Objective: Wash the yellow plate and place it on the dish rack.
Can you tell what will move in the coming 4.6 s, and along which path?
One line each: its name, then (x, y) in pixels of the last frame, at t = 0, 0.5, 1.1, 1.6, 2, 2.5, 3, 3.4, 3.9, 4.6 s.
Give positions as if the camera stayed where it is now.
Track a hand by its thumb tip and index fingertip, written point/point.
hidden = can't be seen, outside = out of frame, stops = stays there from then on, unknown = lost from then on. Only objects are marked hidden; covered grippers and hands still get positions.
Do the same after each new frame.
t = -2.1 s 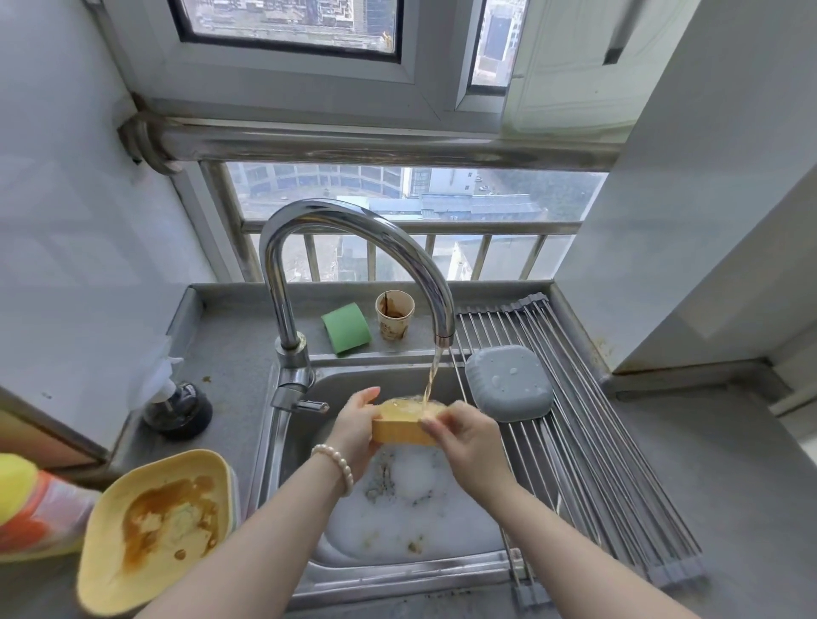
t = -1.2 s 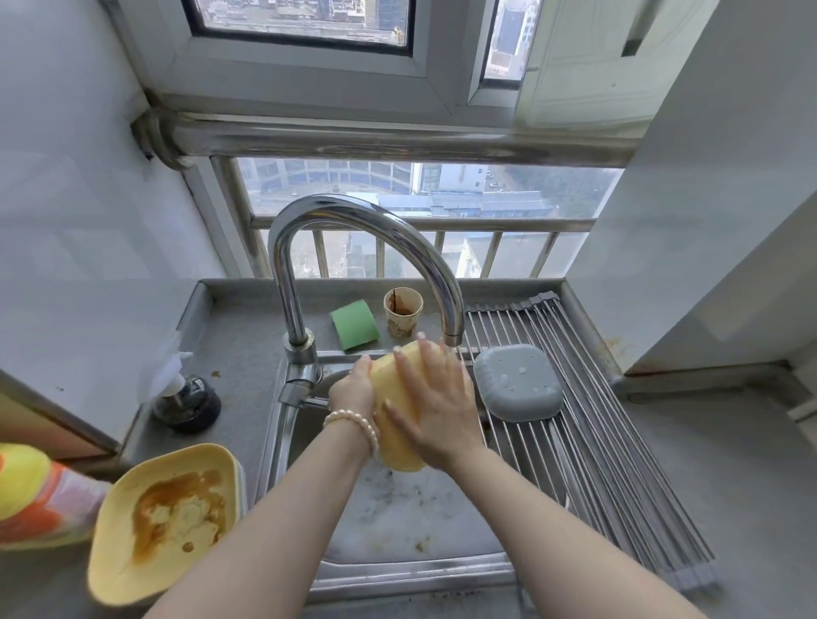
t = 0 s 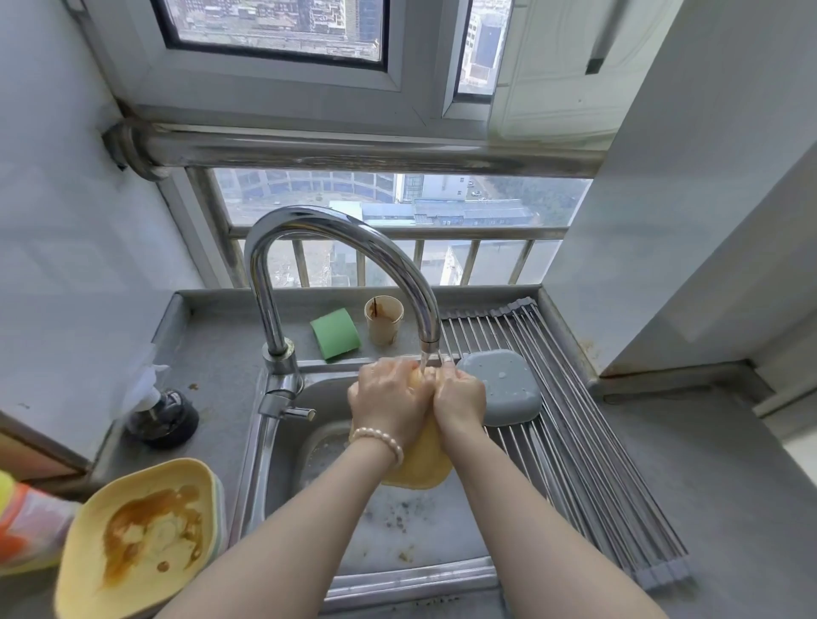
yellow square plate: (416, 437) (415, 427) (393, 383) (385, 398) (400, 412) (418, 428) (410, 433) (406, 426) (423, 433) (414, 431)
left hand: (429, 369)/(418, 374) (403, 356)/(392, 383) (327, 360)/(341, 378) (335, 369)/(349, 379) unknown
right hand: (446, 361)/(426, 377) (435, 355)/(431, 384) (351, 374)/(367, 342) (395, 352)/(425, 364) unknown

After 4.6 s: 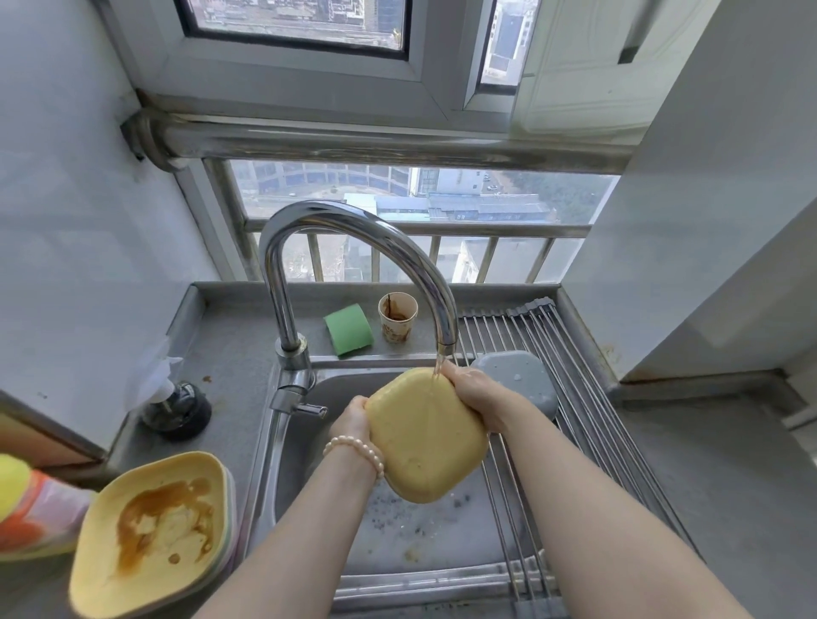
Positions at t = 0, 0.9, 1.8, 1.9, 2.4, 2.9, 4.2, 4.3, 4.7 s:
yellow square plate: (426, 433) (406, 423) (416, 426) (417, 426) (434, 430) (443, 421) (429, 414) (428, 412) (440, 399)
left hand: (376, 403)/(368, 412) (387, 363)/(373, 384) (391, 352)/(377, 372) (420, 363)/(391, 375) (392, 376)/(390, 390) (476, 431)/(466, 371) (378, 381)/(413, 419) (371, 374)/(398, 397) (370, 379)/(416, 381)
right hand: (435, 353)/(429, 380) (442, 358)/(427, 377) (454, 362)/(435, 385) (450, 366)/(433, 390) (485, 366)/(474, 390) (476, 372)/(465, 391) (384, 470)/(413, 468) (390, 477)/(403, 441) (377, 400)/(414, 357)

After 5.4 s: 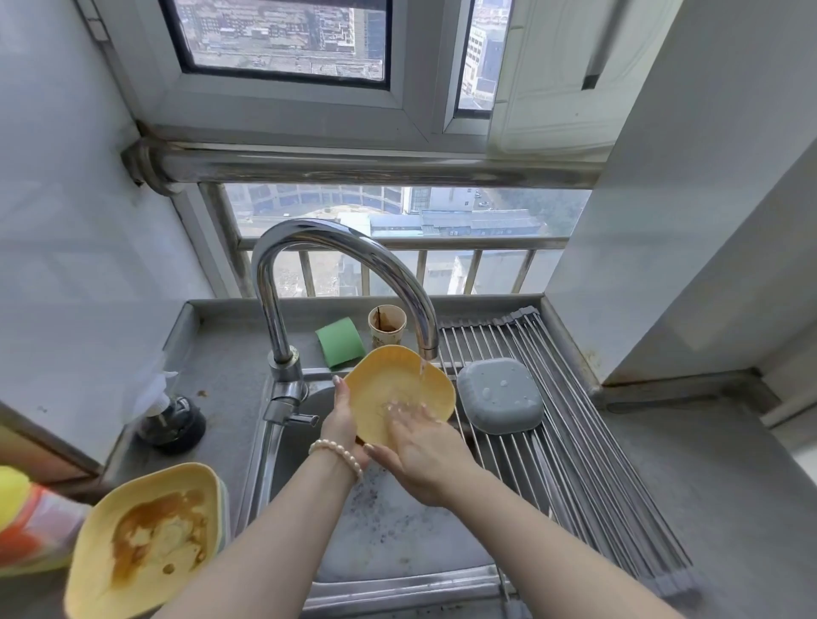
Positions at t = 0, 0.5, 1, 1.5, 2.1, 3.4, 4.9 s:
yellow square plate: (400, 397) (416, 408) (394, 402) (385, 397) (381, 394) (383, 406) (410, 408)
left hand: (341, 371)/(388, 399) (363, 377)/(407, 403) (344, 361)/(372, 385) (332, 371)/(361, 387) (389, 421)/(380, 399) (383, 427)/(393, 417) (373, 408)/(378, 397)
right hand: (373, 448)/(384, 405) (356, 442)/(362, 394) (401, 474)/(374, 459) (377, 452)/(386, 464) (380, 473)/(383, 466) (436, 482)/(423, 461) (380, 425)/(398, 378)

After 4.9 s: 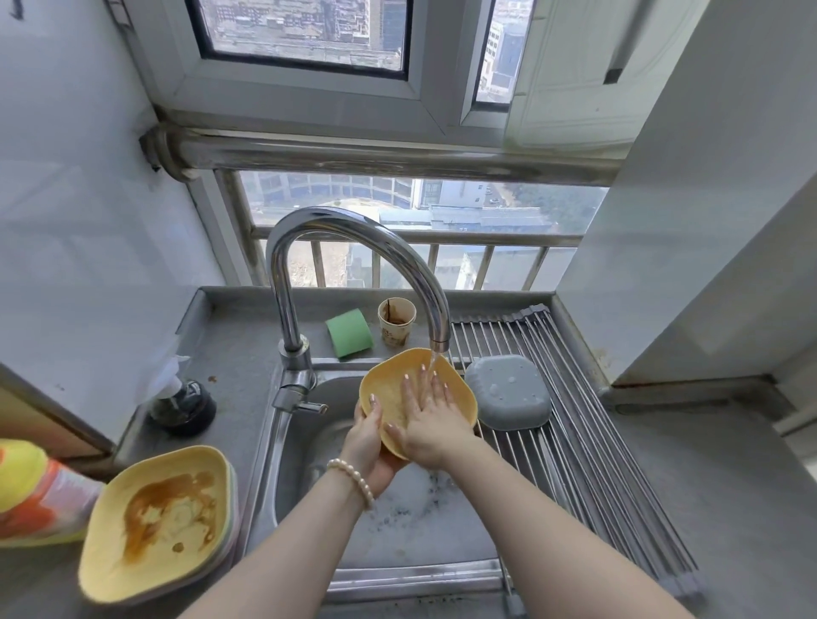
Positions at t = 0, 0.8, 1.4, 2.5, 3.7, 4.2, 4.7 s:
yellow square plate: (417, 401) (400, 412) (391, 402) (409, 400) (437, 434) (419, 424) (408, 416)
left hand: (380, 399)/(385, 388) (356, 397)/(367, 394) (337, 374)/(365, 392) (372, 361)/(376, 393) (442, 388)/(424, 363) (412, 353)/(406, 398) (354, 382)/(364, 413)
right hand: (387, 416)/(406, 371) (383, 432)/(410, 399) (366, 457)/(349, 429) (457, 357)/(444, 371) unknown

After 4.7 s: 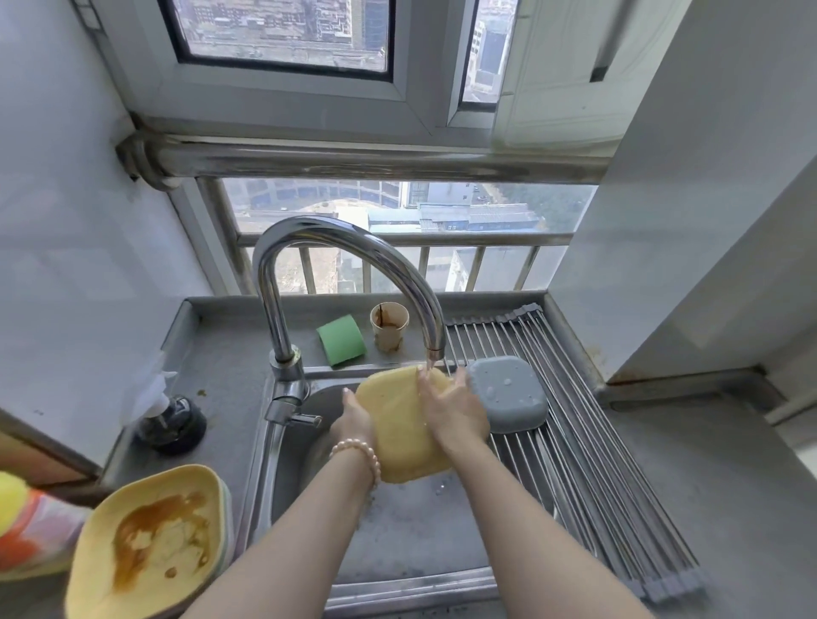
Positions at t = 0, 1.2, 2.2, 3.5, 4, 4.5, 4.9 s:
yellow square plate: (405, 424) (417, 412) (405, 415) (482, 424) (518, 380) (506, 394) (511, 396)
chrome faucet lever: (304, 419) (304, 419) (304, 419) (301, 409) (312, 401) stops
left hand: (349, 391)/(360, 421) (366, 383)/(401, 383) (392, 410)/(378, 437) (348, 386)/(341, 399) (371, 452)/(365, 458) (367, 441)/(364, 447) (299, 466)/(306, 467)
right hand: (418, 372)/(451, 375) (366, 431)/(374, 378) (426, 422)/(425, 415) (510, 407)/(504, 405) (555, 360)/(550, 370) (526, 389)/(542, 369) (355, 451)/(363, 457)

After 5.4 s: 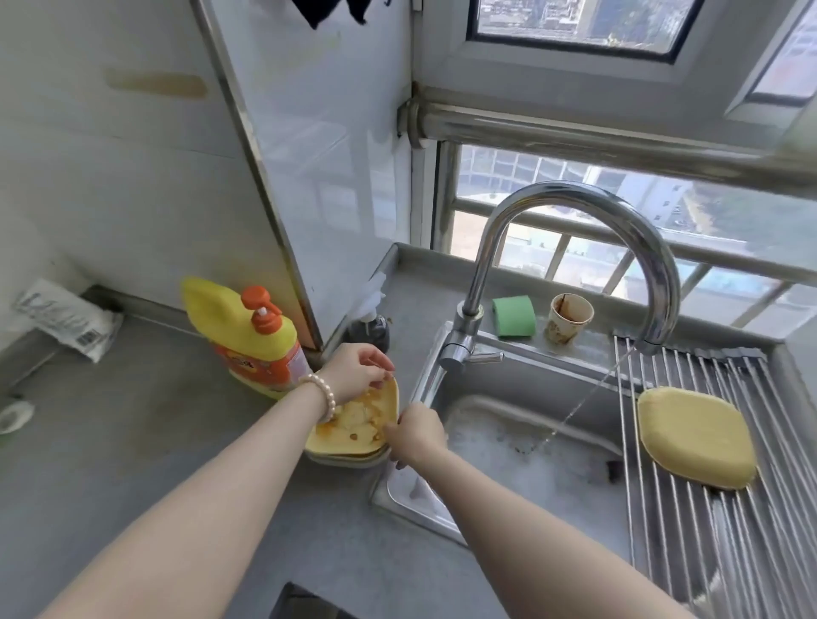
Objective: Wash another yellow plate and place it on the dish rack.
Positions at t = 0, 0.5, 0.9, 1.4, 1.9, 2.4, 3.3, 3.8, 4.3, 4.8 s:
sauce-stained yellow square plate: (354, 416) (460, 413) (518, 427) (551, 417) (552, 407) (546, 406) (544, 400) (543, 411) (540, 396) (537, 412)
left hand: (382, 369)/(392, 370) (449, 363)/(434, 360) (483, 378)/(495, 381) (505, 378)/(521, 380) (501, 366)/(517, 369) (495, 363)/(515, 370) (499, 341)/(503, 354) (515, 363)/(524, 372) (512, 399)/(517, 393) (511, 397)/(529, 376)
right hand: (389, 427)/(391, 445) (509, 396)/(512, 424) (520, 494)/(519, 492) (536, 452)/(547, 398) (488, 464)/(488, 424) (538, 427)/(553, 422) (552, 487)/(561, 468) (579, 465)/(582, 441) (552, 451)/(550, 456) (570, 462)/(563, 446)

